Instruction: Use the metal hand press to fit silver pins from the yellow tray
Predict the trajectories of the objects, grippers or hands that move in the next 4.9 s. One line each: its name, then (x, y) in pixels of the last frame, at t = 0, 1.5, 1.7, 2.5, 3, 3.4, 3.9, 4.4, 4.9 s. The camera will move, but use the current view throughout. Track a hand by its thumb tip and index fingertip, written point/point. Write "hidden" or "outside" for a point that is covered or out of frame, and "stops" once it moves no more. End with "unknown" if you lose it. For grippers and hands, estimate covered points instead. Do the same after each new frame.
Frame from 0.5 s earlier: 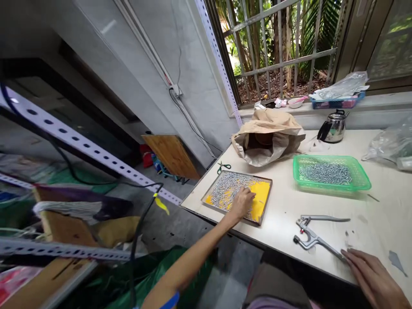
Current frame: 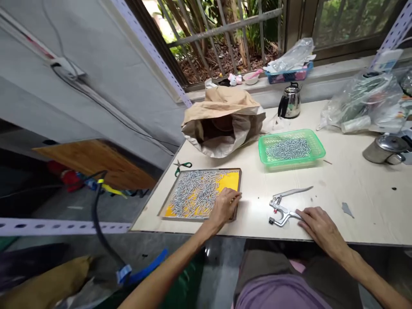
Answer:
metal hand press pliers: (286, 209) (281, 217) (281, 217) (293, 214) (291, 207) (282, 213) (285, 211) (290, 207) (290, 207)
small silver pin: (239, 196) (276, 227) (275, 227) hidden hidden hidden hidden hidden hidden
left hand: (240, 197)/(242, 198) (285, 225)/(272, 235) (286, 225)/(273, 234) (297, 220)/(299, 202) (293, 216)/(294, 204) (266, 214)/(265, 223) (266, 222)/(266, 225) (234, 159)/(234, 162) (225, 174)/(227, 177)
right hand: (301, 218)/(296, 211) (297, 223)/(285, 191) (297, 221)/(288, 195) (305, 221)/(299, 203) (305, 214)/(297, 199) (305, 214)/(300, 220) (308, 211)/(304, 217) (314, 212)/(305, 213) (310, 213)/(304, 213)

